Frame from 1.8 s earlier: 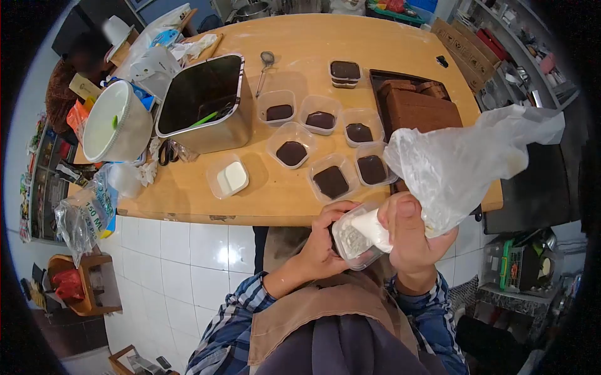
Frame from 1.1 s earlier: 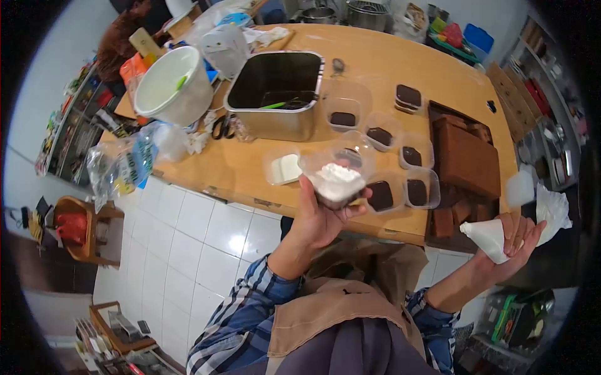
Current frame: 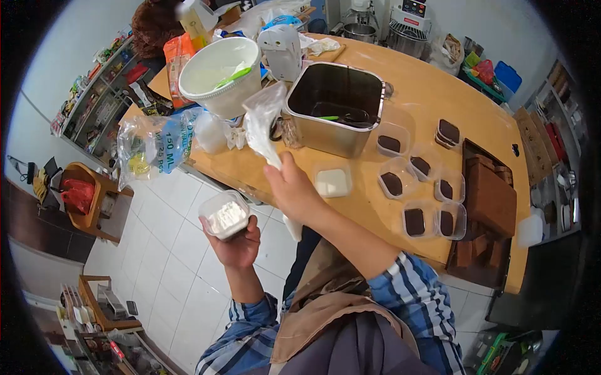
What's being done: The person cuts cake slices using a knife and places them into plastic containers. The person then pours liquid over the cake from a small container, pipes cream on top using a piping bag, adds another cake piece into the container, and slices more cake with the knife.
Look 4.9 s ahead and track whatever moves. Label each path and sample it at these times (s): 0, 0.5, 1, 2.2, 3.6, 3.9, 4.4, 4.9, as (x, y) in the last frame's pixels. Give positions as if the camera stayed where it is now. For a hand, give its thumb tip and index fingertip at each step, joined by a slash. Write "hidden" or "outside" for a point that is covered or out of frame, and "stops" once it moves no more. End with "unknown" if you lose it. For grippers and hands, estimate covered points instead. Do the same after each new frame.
white piping bag of cream: (277, 169) (281, 151) (285, 140) (290, 163) stops
clear container with layered cake and cream: (225, 216) (252, 201) (256, 199) (373, 217) (349, 229) (350, 225) (345, 223) (379, 235)
square chocolate cake slice: hidden hidden hidden hidden (492, 168) (489, 164) (490, 159) (511, 163)
square chocolate cake slice: (481, 163) (481, 163) (481, 163) (481, 163) (481, 163) (481, 163) (478, 151) (475, 152)
left hand: (201, 218)/(231, 198) (223, 199)/(258, 181) (227, 198)/(259, 181) (337, 199)/(385, 194) (312, 221)/(356, 209) (315, 216)/(356, 207) (304, 218)/(352, 206) (356, 228)/(384, 218)
right hand: (267, 168)/(274, 164) (267, 155)/(292, 138) (267, 175)/(293, 139) (460, 263)/(466, 249) (493, 174)/(494, 166) (490, 168)/(490, 161) (492, 160)/(494, 153) (520, 169)/(517, 163)

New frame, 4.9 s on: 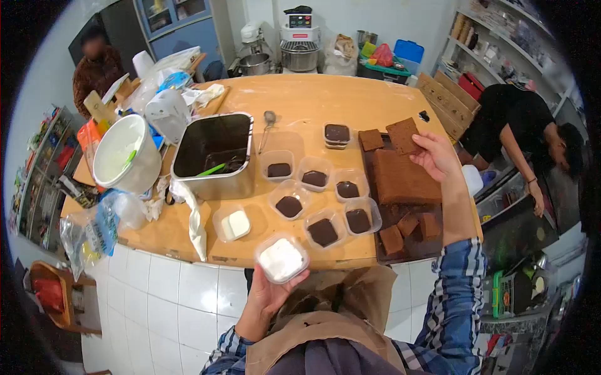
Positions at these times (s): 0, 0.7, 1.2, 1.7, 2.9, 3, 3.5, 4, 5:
clear container with layered cake and cream: (281, 260) (274, 265) (282, 259) (280, 259) (283, 261) (285, 262) (293, 265) (297, 267) (300, 267)
square chocolate cake slice: (405, 136) (283, 252) (279, 256) (277, 255) (281, 258) (283, 259) (290, 264) (295, 266) (297, 266)
left hand: (252, 261)/(284, 241) (248, 259)/(283, 240) (251, 258)/(283, 239) (249, 259)/(279, 239) (287, 278)/(275, 242) (288, 277)/(278, 244) (295, 287)/(283, 247) (301, 290)/(286, 247) (302, 289)/(288, 246)
right hand: (417, 137)/(412, 133) (297, 250)/(294, 233) (290, 255)/(290, 236) (288, 258)/(290, 240) (309, 265)/(304, 251) (308, 265)/(305, 253) (311, 255)/(307, 245) (307, 256)/(304, 246) (308, 246)/(310, 239)

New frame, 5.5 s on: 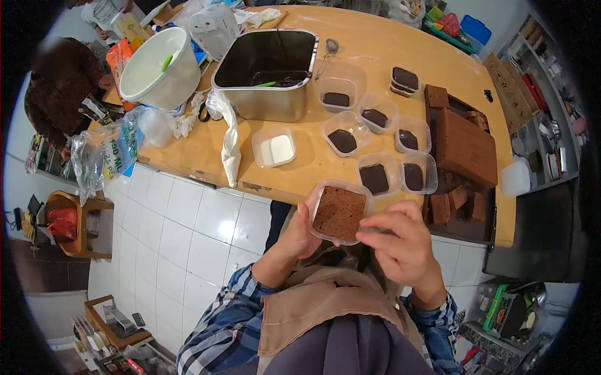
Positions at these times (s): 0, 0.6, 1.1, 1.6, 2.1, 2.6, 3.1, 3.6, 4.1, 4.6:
clear container with layered cake and cream: (340, 213) (346, 216) (344, 224) (346, 229) (349, 227) (351, 227) (350, 232) (355, 242) (350, 224) (352, 223)
square chocolate cake slice: (339, 213) (345, 215) (342, 224) (345, 225) (348, 227) (349, 226) (348, 231) (354, 241) (349, 223) (351, 223)
left hand: (295, 201)/(339, 185) (298, 197)/(351, 192) (301, 197)/(360, 200) (306, 194)/(365, 199) (296, 193)/(358, 196) (299, 192)/(363, 200) (298, 199)/(368, 205) (313, 203)/(376, 208) (286, 186)/(363, 195) (285, 190)/(368, 199)
right hand: (378, 243)/(365, 234) (370, 253)/(356, 240) (356, 274)/(333, 240) (350, 274)/(333, 234) (385, 226)/(388, 207) (365, 270)/(355, 247) (355, 279)/(345, 258) (355, 269)/(346, 232) (405, 224)/(398, 207) (384, 263)/(386, 228)

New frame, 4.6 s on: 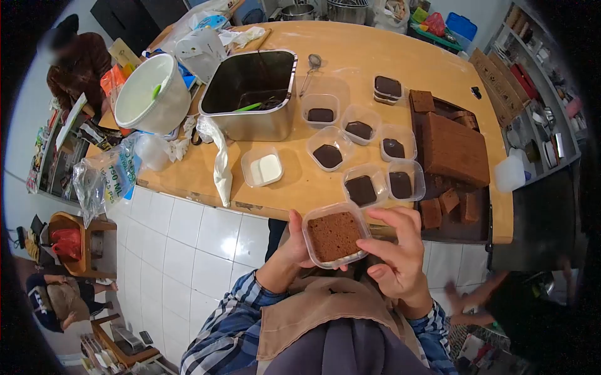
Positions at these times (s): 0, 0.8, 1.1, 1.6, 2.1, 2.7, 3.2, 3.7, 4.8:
clear container with layered cake and cream: (336, 236) (322, 238) (314, 235) (226, 221) (235, 223) (332, 240) hidden hidden (350, 242)
small clear container of milk: (262, 168) (262, 168) (262, 168) (261, 168) (269, 161) (331, 195) (347, 199) (341, 197) (341, 192)
square chocolate cake slice: (335, 236) (321, 238) (313, 235) (225, 222) (234, 224) (332, 241) hidden hidden (351, 243)
left hand: (271, 208)/(351, 212) (265, 221)/(330, 208) (258, 227)/(323, 204) (181, 241)/(223, 199) (194, 242)/(230, 202) (277, 229)/(337, 192) unknown
right hand: (363, 273)/(366, 240) (337, 277)/(351, 241) (334, 270)/(344, 230) (273, 171)/(279, 165) (283, 159)/(281, 158) (366, 194)/(365, 176) (385, 201)/(389, 184) (380, 200)/(383, 184) (380, 195)/(384, 178)

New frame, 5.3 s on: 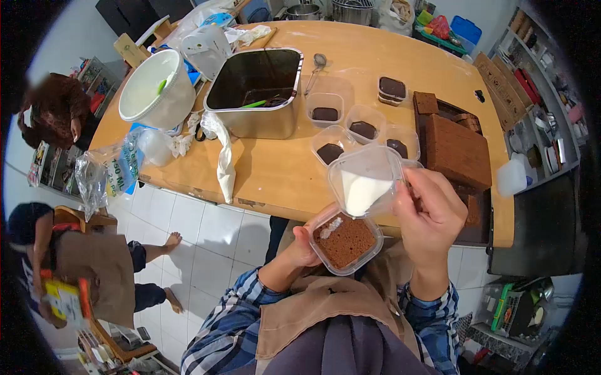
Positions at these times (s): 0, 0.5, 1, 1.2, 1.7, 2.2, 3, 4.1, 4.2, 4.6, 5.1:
clear container with layered cake and cream: (345, 241) (341, 235) (339, 233) (339, 234) (345, 247) (345, 241) (353, 244) (343, 240) (344, 240) (348, 243) (312, 234)
small clear container of milk: (366, 182) (376, 190) (380, 198) (373, 202) (348, 215) (358, 195) (370, 185) (365, 201) (359, 203) (336, 195) (313, 172)
square chocolate cake slice: (345, 241) (340, 235) (338, 233) (336, 235) (342, 251) (344, 242) (352, 244) (342, 241) (342, 242) (348, 245) (311, 234)
left hand: (289, 228)/(352, 203) (279, 221)/(349, 197) (279, 219)/(346, 196) (283, 216)/(348, 192) (299, 213)/(352, 188) (292, 221)/(351, 198) (301, 230)/(360, 208) (286, 221)/(349, 191) (289, 222)/(348, 189) (301, 225)/(351, 193) (263, 229)/(318, 206)
right hand: (401, 189)/(405, 172) (409, 197)/(415, 181) (413, 206)/(420, 190) (411, 211)/(416, 195) (387, 217)/(394, 199) (397, 205)/(402, 187) (405, 195)/(411, 177) (402, 208)/(408, 193) (398, 209)/(405, 195) (379, 200)/(384, 183) (338, 170)/(335, 163)

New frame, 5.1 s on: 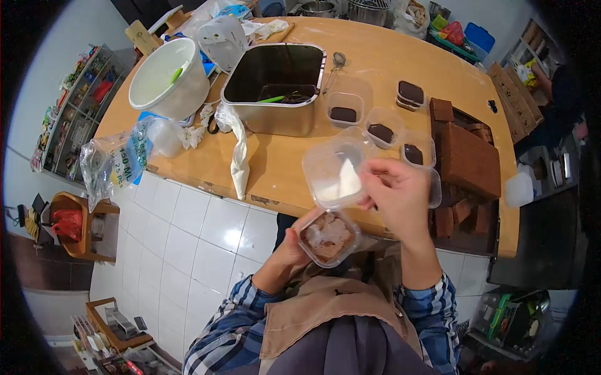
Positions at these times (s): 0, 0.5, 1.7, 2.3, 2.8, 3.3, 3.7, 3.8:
clear container with layered cake and cream: (329, 236) (267, 222) (340, 215) (330, 215) (320, 217) (313, 221) (316, 218) (314, 213)
small clear container of milk: (338, 174) (291, 168) stops
square chocolate cake slice: (328, 236) (267, 222) (340, 215) (330, 215) (320, 217) (313, 221) (315, 218) (313, 214)
left hand: (281, 230)/(335, 207) (220, 229)/(268, 201) (322, 246)/(345, 189) (332, 254)/(337, 193) (325, 255)/(325, 194) (322, 259)/(314, 194) (335, 251)/(309, 187) (335, 246)/(308, 186)
right hand: (363, 174)/(360, 167) (309, 171)/(310, 170) (496, 223)/(500, 219) (504, 256)/(509, 251) (506, 259)/(511, 253) (507, 268)/(511, 264) (507, 265)/(510, 258) (508, 261)/(510, 255)

